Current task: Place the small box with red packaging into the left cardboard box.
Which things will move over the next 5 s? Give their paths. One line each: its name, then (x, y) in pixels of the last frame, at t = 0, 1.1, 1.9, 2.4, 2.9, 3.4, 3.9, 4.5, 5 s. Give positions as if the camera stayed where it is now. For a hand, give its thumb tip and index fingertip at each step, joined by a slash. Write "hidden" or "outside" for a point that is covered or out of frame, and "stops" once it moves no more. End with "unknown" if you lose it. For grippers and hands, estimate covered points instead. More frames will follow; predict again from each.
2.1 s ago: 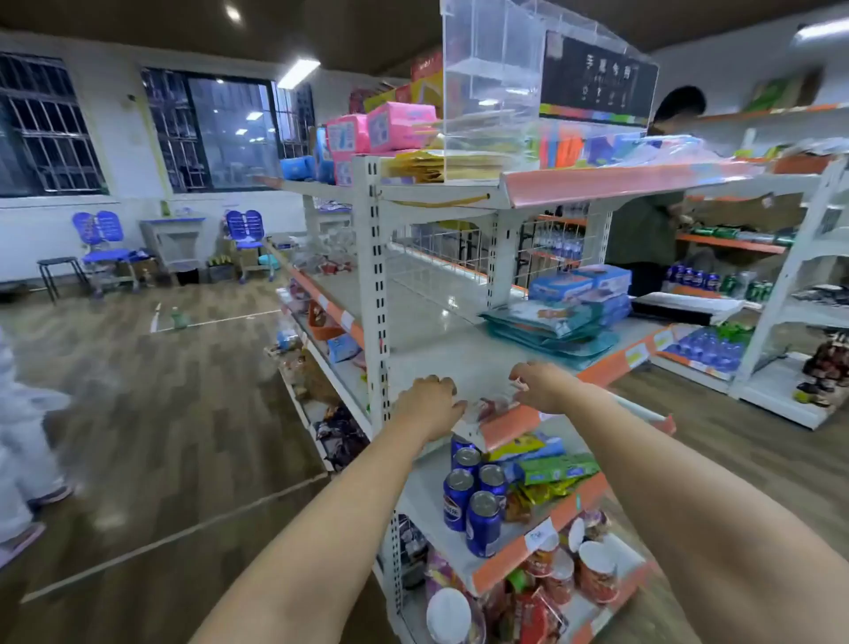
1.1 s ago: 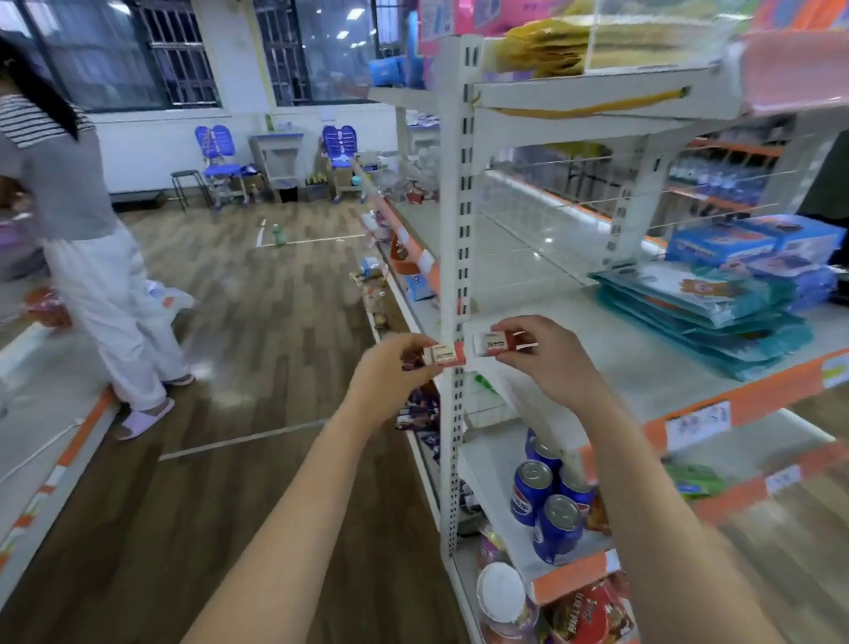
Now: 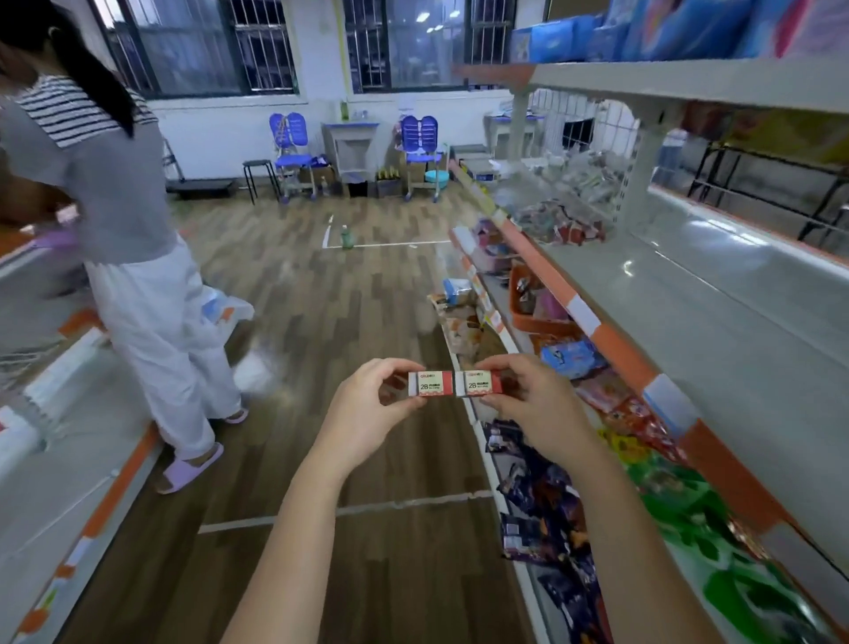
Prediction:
small red and white eraser box: (431, 384) (403, 190) (412, 145) (429, 141) (450, 141) (461, 144) (465, 149) stops
small red and white eraser box: (479, 382) (426, 193) (427, 150) (445, 149) (464, 151) (462, 157) (462, 161) stops
left hand: (426, 397)/(429, 369) (401, 199)/(403, 186) (412, 152)/(413, 142) (428, 147)/(429, 138) (449, 146)/(451, 138) (459, 149)/(462, 141) (464, 153)/(467, 146) (465, 155)/(468, 147) (466, 151)/(474, 149)
right hand: (479, 396)/(473, 365) (426, 197)/(424, 184) (426, 153)/(426, 141) (441, 149)/(444, 144) (459, 149)/(464, 145) (457, 151)/(463, 151) (458, 153)/(463, 154) (462, 155)/(464, 159) (473, 152)/(475, 156)

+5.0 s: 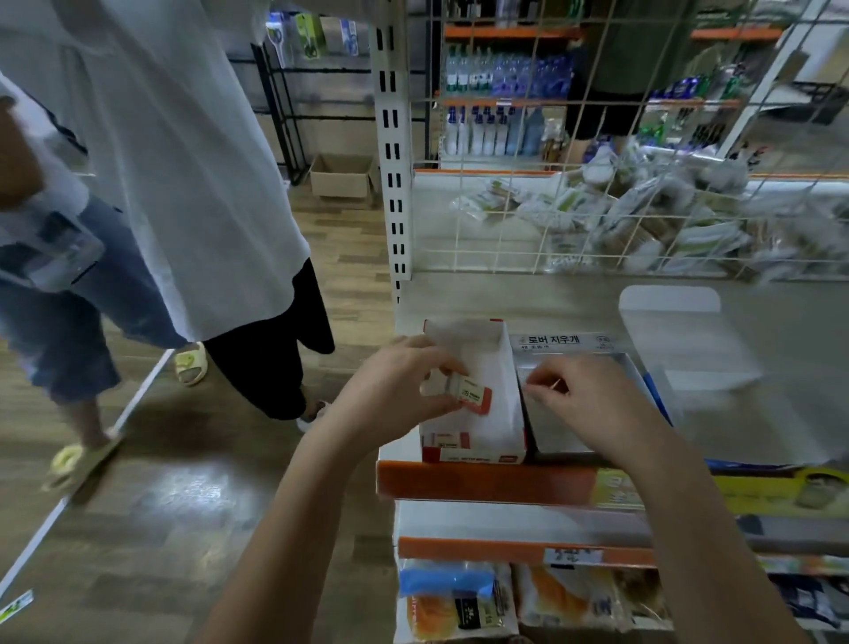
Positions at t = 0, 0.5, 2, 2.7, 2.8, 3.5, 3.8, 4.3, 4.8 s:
small red and white eraser box: (470, 393) (497, 426) (496, 432) (497, 442) stops
left hand: (464, 397)/(470, 363) (499, 428)/(504, 401) (491, 426)/(496, 416) (525, 390)/(521, 380) (559, 360)/(550, 349) outside outside outside outside
right hand: (521, 380)/(519, 382) (511, 394)/(519, 405) (510, 395)/(517, 410) (525, 388)/(526, 387) (550, 370)/(553, 364) outside outside outside outside

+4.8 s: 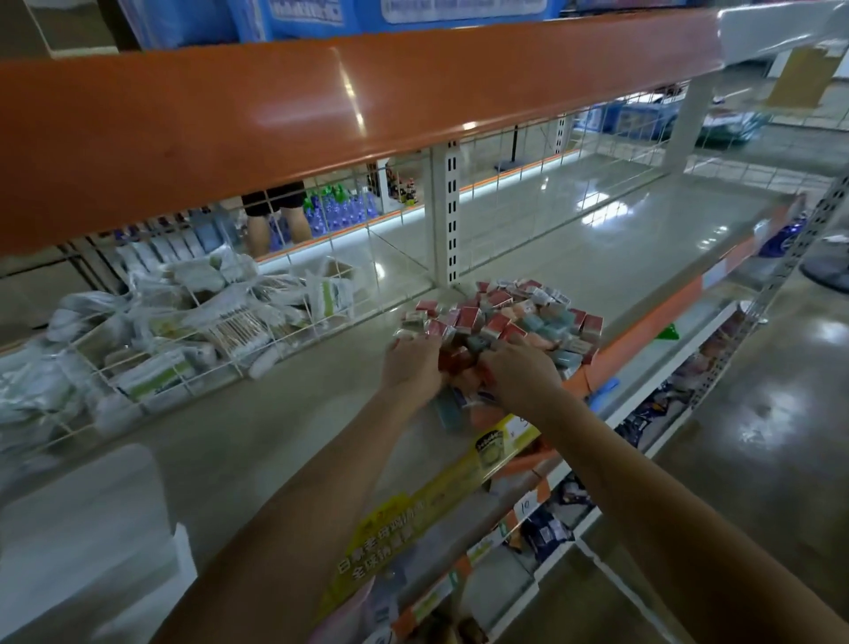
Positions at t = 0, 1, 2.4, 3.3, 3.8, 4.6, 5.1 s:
small red and white eraser box: hidden (249, 429) outside outside outside outside outside
small red and white eraser box: hidden (310, 415) outside outside outside outside outside
left hand: (445, 364)/(438, 342) (236, 433)/(247, 426) outside outside outside outside outside
right hand: (494, 371)/(485, 359) (315, 432)/(319, 404) outside outside outside outside (7, 573)/(20, 523)

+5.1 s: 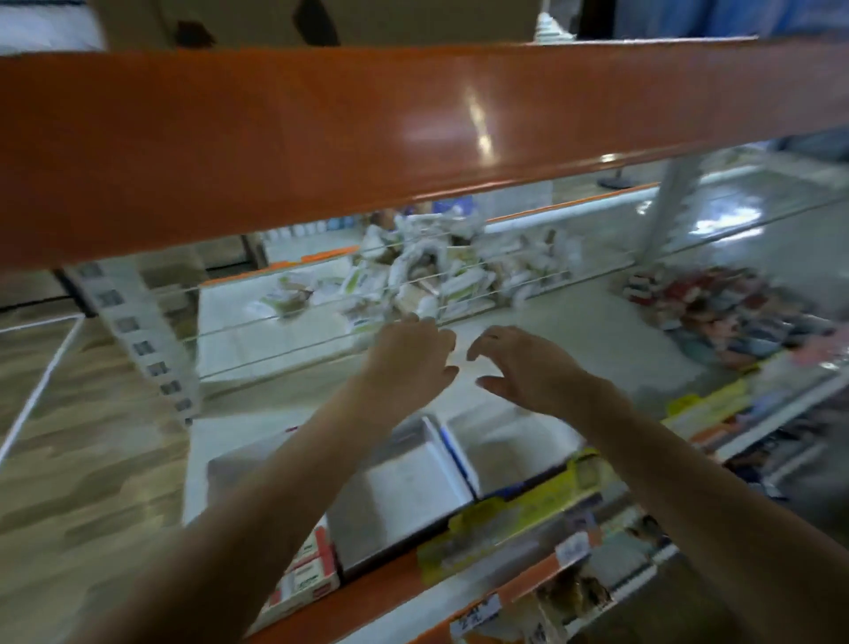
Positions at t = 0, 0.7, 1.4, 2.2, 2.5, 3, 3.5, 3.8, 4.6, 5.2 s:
small red and white eraser box: hidden hidden hidden (670, 300) (602, 335) (381, 420) (209, 497) (188, 513) (233, 510) (290, 515)
small red and white eraser box: hidden hidden hidden (692, 312) (626, 324) (435, 387) (272, 506) (250, 527) (258, 545) (258, 545)
left hand: (460, 355)/(454, 334) (728, 313)/(708, 289) (684, 293)/(686, 272) (657, 315)/(661, 292) (585, 357)/(596, 327) (374, 446)/(373, 411) (216, 519)/(207, 488) (196, 531)/(184, 503) (240, 521)/(236, 487) (299, 513)/(297, 481)
right hand: (474, 374)/(464, 349) (764, 323)/(759, 307) (765, 302)/(743, 273) (693, 317)/(695, 314) (629, 330)/(628, 318) (441, 404)/(429, 375) (278, 509)/(259, 486) (242, 534)/(240, 509) (286, 476)/(287, 459) (304, 494)/(315, 488)

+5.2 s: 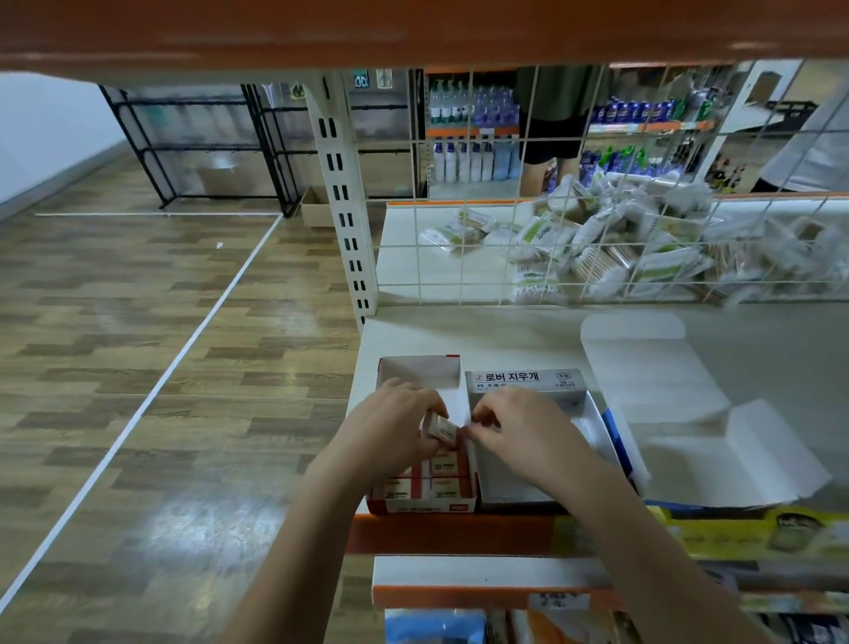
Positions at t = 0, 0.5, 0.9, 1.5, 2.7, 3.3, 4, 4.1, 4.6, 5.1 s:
small red and white eraser box: hidden hidden hidden hidden hidden hidden outside outside (751, 331) (465, 364)
small red and white eraser box: hidden hidden hidden hidden hidden hidden outside outside (824, 332) (523, 367)
left hand: (449, 432)/(451, 403) (446, 433)/(455, 409) (458, 438)/(452, 418) (456, 414)/(452, 393) outside outside outside outside (728, 317)/(742, 326) (456, 362)/(458, 356)
right hand: (458, 416)/(466, 416) (457, 416)/(464, 414) (453, 419)/(464, 415) (465, 415)/(478, 425) outside outside outside outside (825, 329)/(838, 315) (527, 361)/(521, 349)

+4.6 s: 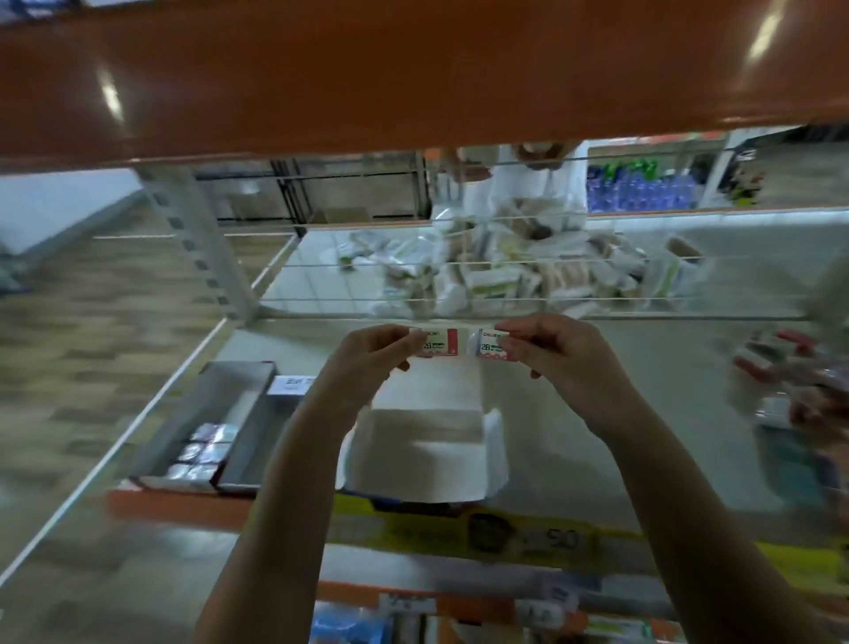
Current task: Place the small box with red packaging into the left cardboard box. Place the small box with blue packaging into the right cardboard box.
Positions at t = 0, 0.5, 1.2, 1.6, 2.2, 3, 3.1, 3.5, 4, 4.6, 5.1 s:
small red and white eraser box: (436, 343) (222, 366) (160, 377) (159, 385) (238, 401) (246, 415) (246, 414) hidden hidden hidden hidden
small red and white eraser box: (492, 344) (264, 370) (208, 407) (209, 411) hidden hidden hidden hidden hidden hidden hidden
left hand: (422, 330)/(432, 338) (211, 364)/(222, 359) (154, 374)/(162, 365) (151, 377)/(163, 372) (233, 386)/(242, 378) (245, 405)/(257, 402) (246, 404)/(261, 393) (385, 338)/(402, 316) (720, 424)/(722, 380) outside outside/(837, 359)
right hand: (500, 341)/(495, 329) (268, 365)/(265, 354) (208, 396)/(208, 391) (209, 401)/(216, 399) (246, 403)/(263, 400) (244, 403)/(262, 409) (247, 394)/(261, 399) (397, 354)/(403, 325) (739, 444)/(747, 405) outside outside

